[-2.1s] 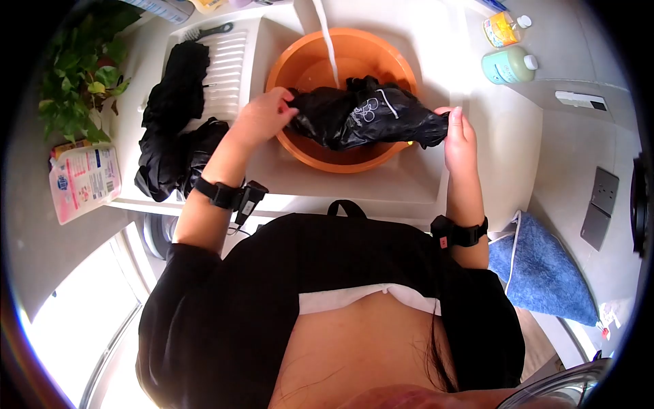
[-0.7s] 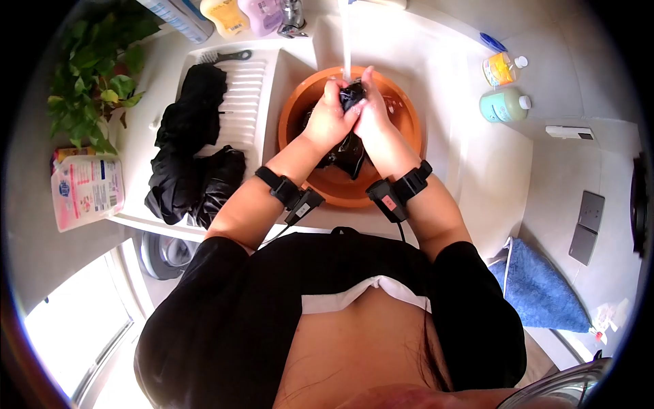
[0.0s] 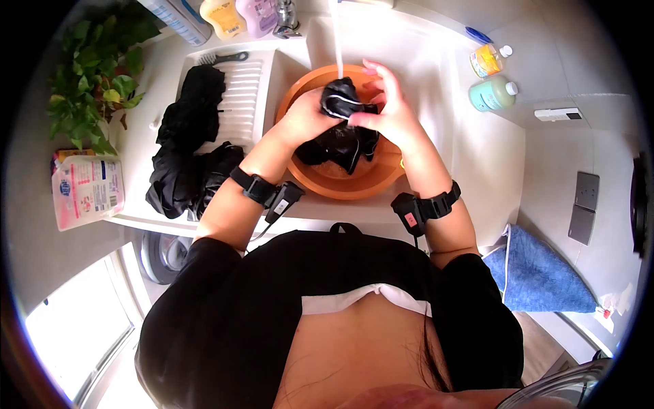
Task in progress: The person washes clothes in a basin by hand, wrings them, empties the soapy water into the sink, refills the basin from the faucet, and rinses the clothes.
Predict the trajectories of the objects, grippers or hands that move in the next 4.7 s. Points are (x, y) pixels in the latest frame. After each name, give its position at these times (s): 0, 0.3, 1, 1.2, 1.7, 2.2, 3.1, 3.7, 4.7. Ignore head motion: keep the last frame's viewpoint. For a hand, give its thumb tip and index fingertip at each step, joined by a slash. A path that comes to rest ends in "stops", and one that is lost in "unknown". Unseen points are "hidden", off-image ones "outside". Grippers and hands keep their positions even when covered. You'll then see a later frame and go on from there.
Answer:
black garment with white trim: (340, 121) (336, 107) (343, 102) (352, 101) (330, 119) (343, 95) (361, 118) (351, 121) (331, 132)
left hand: (351, 118)/(350, 98) (328, 89)/(326, 73) (335, 50)/(335, 42) (337, 45)/(339, 44) (323, 62)/(330, 72) (331, 57)/(341, 58) (344, 112)/(346, 95) (362, 105)/(341, 65) (309, 107)/(325, 97)
right hand: (348, 123)/(358, 73) (368, 111)/(368, 97) (400, 63)/(384, 56) (395, 59)/(375, 53) (336, 64)/(331, 69) (328, 113)/(341, 77) (367, 90)/(366, 70) (377, 77)/(356, 82) (351, 155)/(362, 126)

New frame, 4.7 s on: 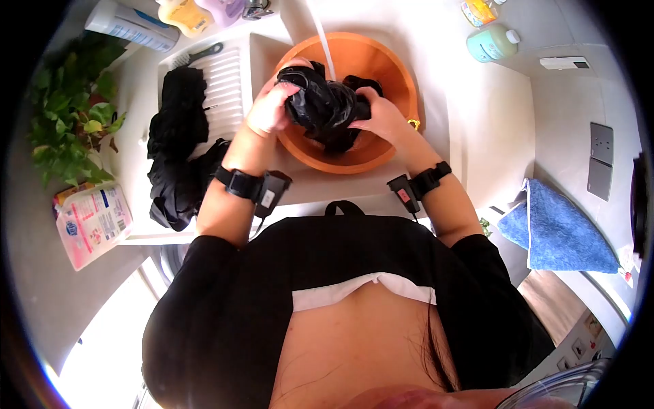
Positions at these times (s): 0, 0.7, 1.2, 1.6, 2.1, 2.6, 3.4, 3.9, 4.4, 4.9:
black garment with white trim: (327, 105) (349, 117) (343, 128) (343, 128) (343, 128) (343, 128) (343, 128) (331, 124) (336, 133) (335, 122)
left hand: (295, 86)/(312, 71) (334, 117)/(326, 101) (316, 178)/(310, 168) (307, 187)/(301, 187) (310, 187)/(298, 191) (308, 185)/(299, 189) (310, 186)/(305, 191) (311, 186)/(308, 189) (253, 96)/(285, 104) (330, 146)/(327, 117)
right hand: (353, 127)/(358, 94) (388, 136)/(390, 105) (410, 174)/(411, 169) (414, 178)/(417, 179) (415, 173)/(417, 172) (414, 175)/(415, 173) (378, 141)/(370, 126) (351, 127)/(350, 120) (359, 148)/(356, 143) (350, 103)/(345, 99)

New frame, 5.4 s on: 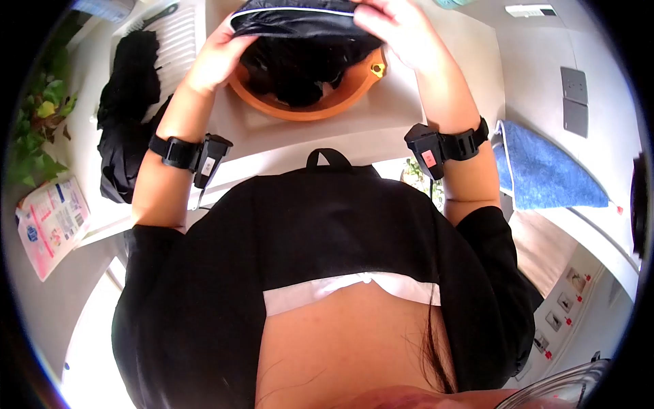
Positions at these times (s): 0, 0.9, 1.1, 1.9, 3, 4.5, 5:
black garment with white trim: (305, 46) (307, 47) (305, 50) hidden (299, 67) (308, 56) (304, 59)
left hand: (246, 37)/(254, 19) (223, 62)/(217, 56) (221, 55)/(218, 41) unknown
right hand: (348, 21)/(347, 11) (397, 33)/(391, 18) (398, 32)/(404, 20) unknown

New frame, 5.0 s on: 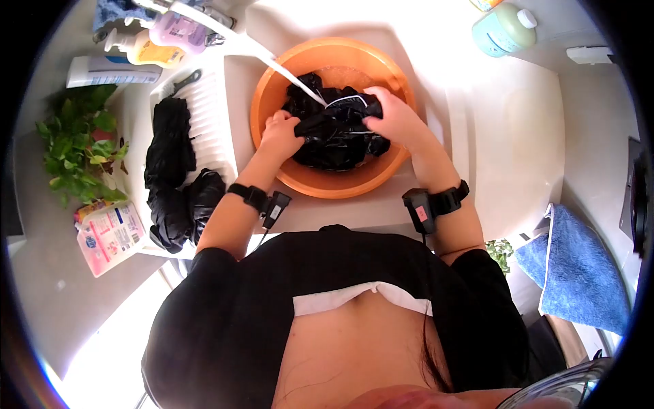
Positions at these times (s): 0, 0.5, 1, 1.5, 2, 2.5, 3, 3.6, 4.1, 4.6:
black garment with white trim: (333, 125) (345, 125) (370, 122) (346, 109) (355, 123) (351, 108) (369, 126) (349, 125) (360, 128) (386, 134)
left hand: (301, 140)/(297, 120) (344, 152)/(342, 103) (362, 172)/(373, 145) (304, 120)/(286, 99) (340, 141)/(329, 103) (324, 135)/(316, 94) (369, 153)/(367, 117) (328, 139)/(304, 93) (351, 133)/(359, 92) (387, 148)/(395, 114)
right hand: (370, 118)/(368, 105) (338, 142)/(340, 111) (382, 98)/(360, 98) (391, 78)/(386, 75) (372, 92)/(369, 90) (383, 85)/(379, 77) (367, 97)/(352, 101) (384, 90)/(386, 99) (382, 86)/(374, 93) (386, 100)/(371, 104)

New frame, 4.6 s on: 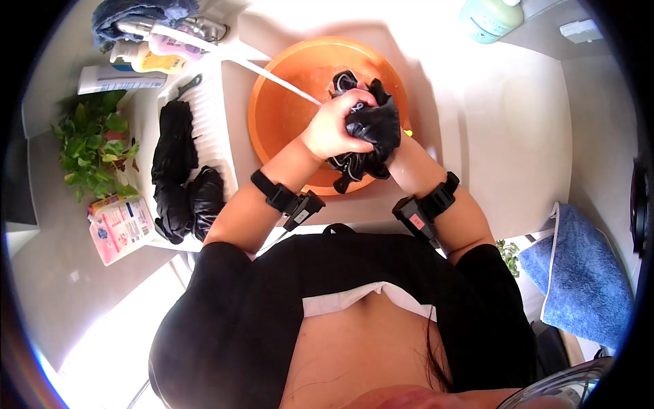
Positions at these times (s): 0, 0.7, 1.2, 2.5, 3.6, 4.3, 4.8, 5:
black garment with white trim: (366, 128) (341, 121) (345, 127) (356, 123) (330, 121) (354, 103) (351, 107) (354, 109)
left hand: (367, 142)/(373, 107) (324, 146)/(315, 107) (357, 130)/(350, 96) (359, 112)/(343, 95) (333, 125)/(339, 101) (359, 117)/(345, 68) (342, 95)/(324, 84) (332, 84)/(334, 86)
right hand: (367, 94)/(352, 99) (367, 82)/(378, 78) (381, 77)/(385, 76) (354, 100)/(344, 101) (346, 121)/(361, 109) (387, 72)/(341, 72) (365, 83)/(360, 78) (366, 83)/(348, 82)

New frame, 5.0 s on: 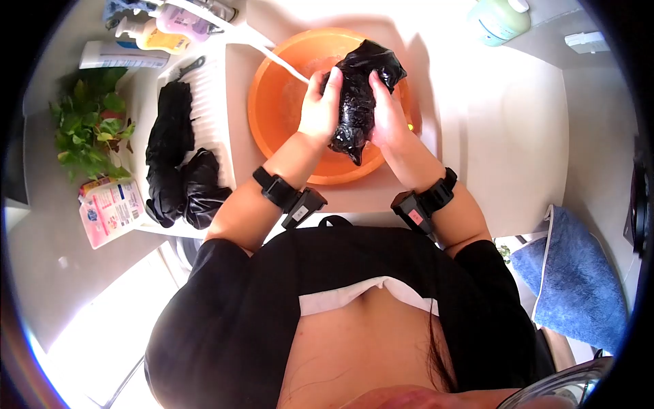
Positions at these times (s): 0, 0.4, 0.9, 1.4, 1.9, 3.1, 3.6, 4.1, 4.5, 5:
black garment with white trim: (358, 97) (359, 91) (349, 100) (360, 112) (357, 114) (427, 73) (475, 82) (501, 106) (515, 126) (505, 121)
orange plastic basin: (329, 106) (329, 106) (329, 106) (329, 106) (329, 106) (320, 116) (326, 104) (326, 97) (317, 97) (309, 122)
left hand: (339, 71)/(339, 74) (317, 58)/(336, 59) (291, 80)/(336, 66) (358, 87)/(352, 75) (344, 80)/(349, 83) (297, 187)/(297, 176) (281, 116)/(275, 102) (214, 112)/(230, 104) (182, 123)/(204, 107) (281, 195)/(273, 180)
right hand: (371, 73)/(354, 70) (386, 70)/(370, 62) (390, 66)/(348, 64) (360, 86)/(345, 80) (352, 84)/(338, 83) (452, 51)/(425, 44) (495, 60)/(473, 55) (505, 89)/(492, 80) (474, 99)/(492, 89) (467, 91)/(486, 92)

